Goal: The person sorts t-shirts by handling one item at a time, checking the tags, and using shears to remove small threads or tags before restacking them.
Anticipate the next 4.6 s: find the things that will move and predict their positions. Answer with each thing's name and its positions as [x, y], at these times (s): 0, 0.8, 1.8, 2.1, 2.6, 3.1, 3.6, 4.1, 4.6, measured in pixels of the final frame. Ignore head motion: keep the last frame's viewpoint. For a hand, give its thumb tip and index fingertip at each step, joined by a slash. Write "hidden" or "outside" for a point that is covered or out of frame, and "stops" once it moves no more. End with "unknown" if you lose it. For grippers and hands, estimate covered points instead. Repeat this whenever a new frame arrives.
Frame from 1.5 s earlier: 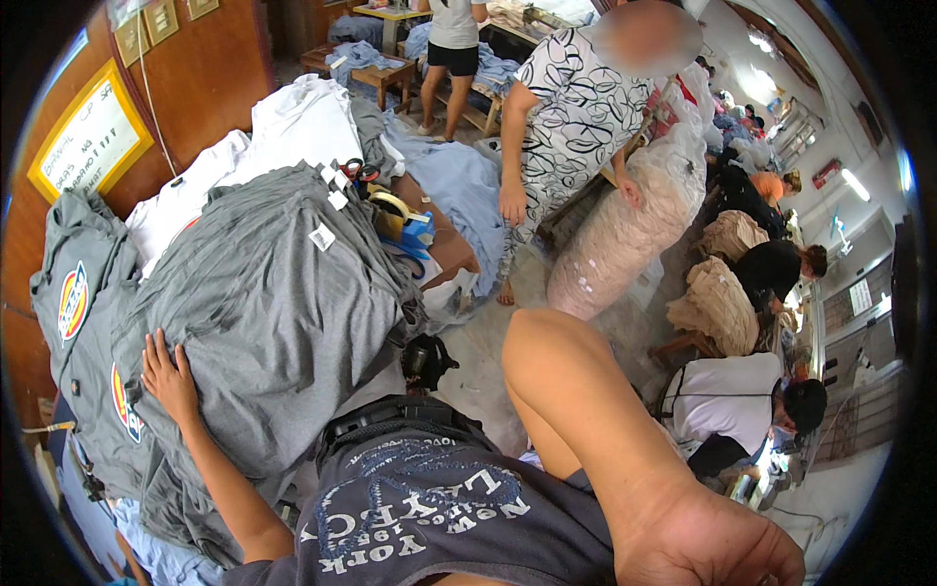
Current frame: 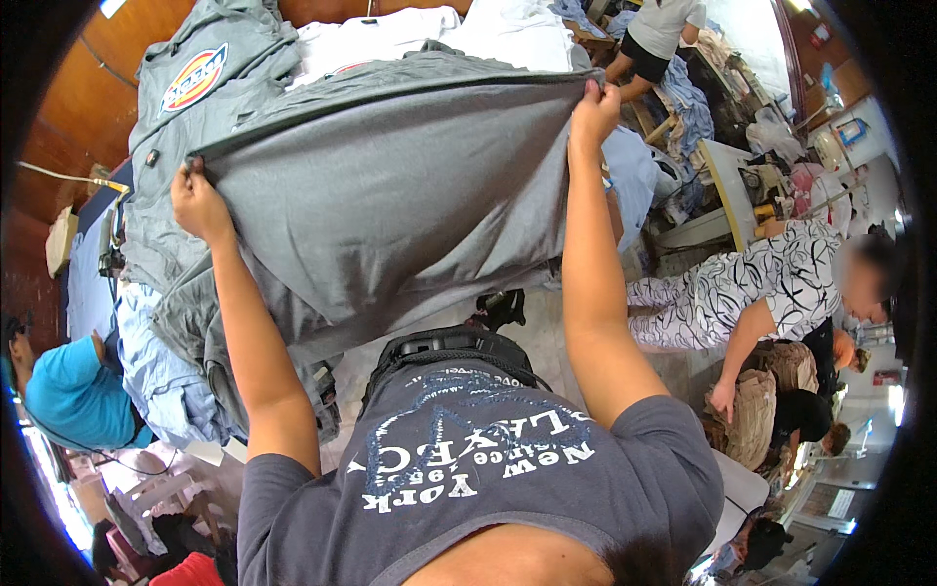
gray t-shirt with small black label: [395, 198] [402, 181] [399, 182] [414, 257] [440, 258] [429, 213] [416, 191] stops
left hand: [201, 160]/[197, 164] [252, 144]/[242, 134] [251, 231]/[253, 217] [297, 357]/[304, 345] [357, 396]/[357, 379] [371, 361]/[367, 342] [316, 207]/[305, 173] [293, 140]/[271, 128] [254, 146]/[241, 138]
right hand: [589, 80]/[595, 85] [503, 98]/[529, 85] [552, 96]/[557, 81] [590, 204]/[582, 174] [562, 349]/[550, 335] [534, 343]/[526, 328] [487, 204]/[499, 170] [489, 176]/[511, 146] [426, 80]/[448, 62]

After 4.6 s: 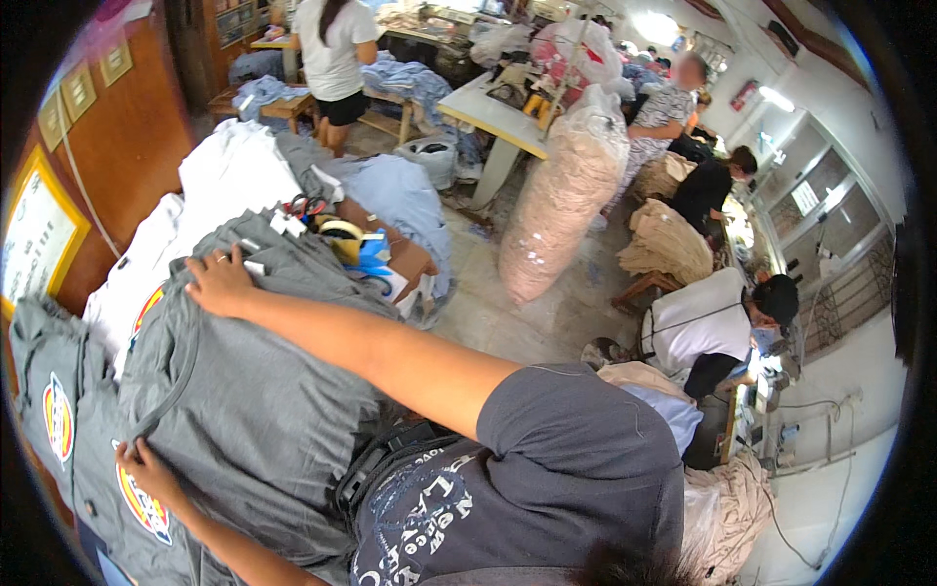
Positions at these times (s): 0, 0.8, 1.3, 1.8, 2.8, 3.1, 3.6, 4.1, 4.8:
left hand: [136, 447]/[124, 447] [135, 448]/[139, 457] [137, 451]/[142, 454] [134, 450]/[141, 456] [135, 443]/[140, 450] stops
right hand: [190, 293]/[193, 260] [199, 294]/[198, 259] [198, 292]/[198, 257] [198, 293]/[198, 261] [181, 248]/[176, 198] [122, 192]/[119, 157] [203, 299]/[201, 269] stops

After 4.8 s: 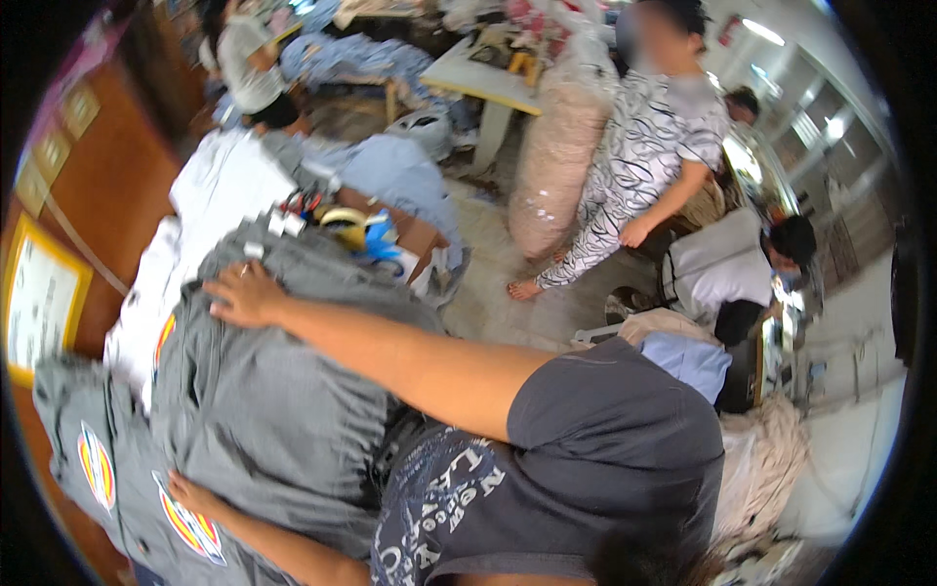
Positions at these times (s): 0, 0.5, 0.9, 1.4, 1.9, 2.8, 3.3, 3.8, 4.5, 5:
gray t-shirt with small black label: [278, 410] [272, 422] [273, 465] [446, 426] [425, 428] [389, 480] [389, 448] [236, 446] [275, 415] [281, 421]
left hand: [171, 476]/[173, 477] [180, 461]/[177, 467] [230, 567]/[217, 560] outside [266, 578]/[246, 562] [316, 555]/[312, 551] outside [143, 489]/[128, 479] [184, 281]/[177, 284] [199, 338]/[187, 320]
right hand: [214, 318]/[206, 287] [200, 291]/[206, 257] [264, 244]/[243, 231] [538, 193]/[503, 108] [440, 255]/[413, 251] [451, 389]/[435, 381] [464, 285]/[437, 252] [211, 238]/[192, 217] [303, 380]/[276, 389] [305, 390]/[285, 397]

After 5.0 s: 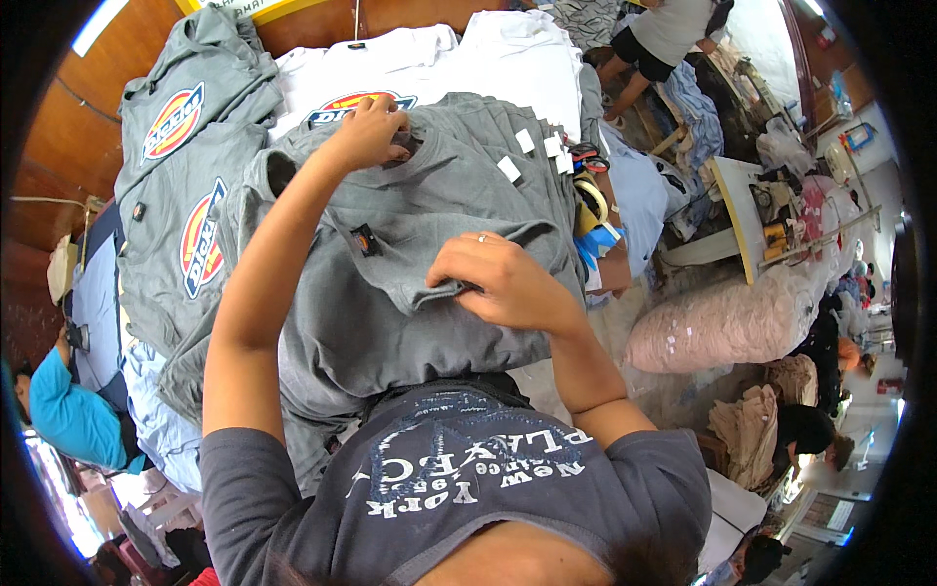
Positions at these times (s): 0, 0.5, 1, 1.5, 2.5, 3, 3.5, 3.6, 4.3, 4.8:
gray t-shirt with small black label: [410, 286] [425, 297] [420, 303] [402, 322] [378, 285] [378, 323] [423, 433] [421, 391] [380, 269] [390, 257]
left hand: [400, 140]/[407, 118] [382, 234]/[358, 219] [387, 197]/[385, 179] [405, 236]/[423, 207] [255, 141]/[260, 141] [150, 260]/[155, 249] [151, 388]/[154, 374] [154, 369]/[156, 355] [141, 158]/[140, 148] [276, 168]/[263, 166]
right hand: [466, 294]/[449, 283] [474, 292]/[468, 286] [468, 305]/[461, 296] [444, 263]/[439, 246] [493, 230]/[507, 219] [649, 251]/[664, 237] [747, 286]/[757, 267] [730, 257]/[748, 222] [572, 44]/[568, 16] [422, 116]/[434, 115]

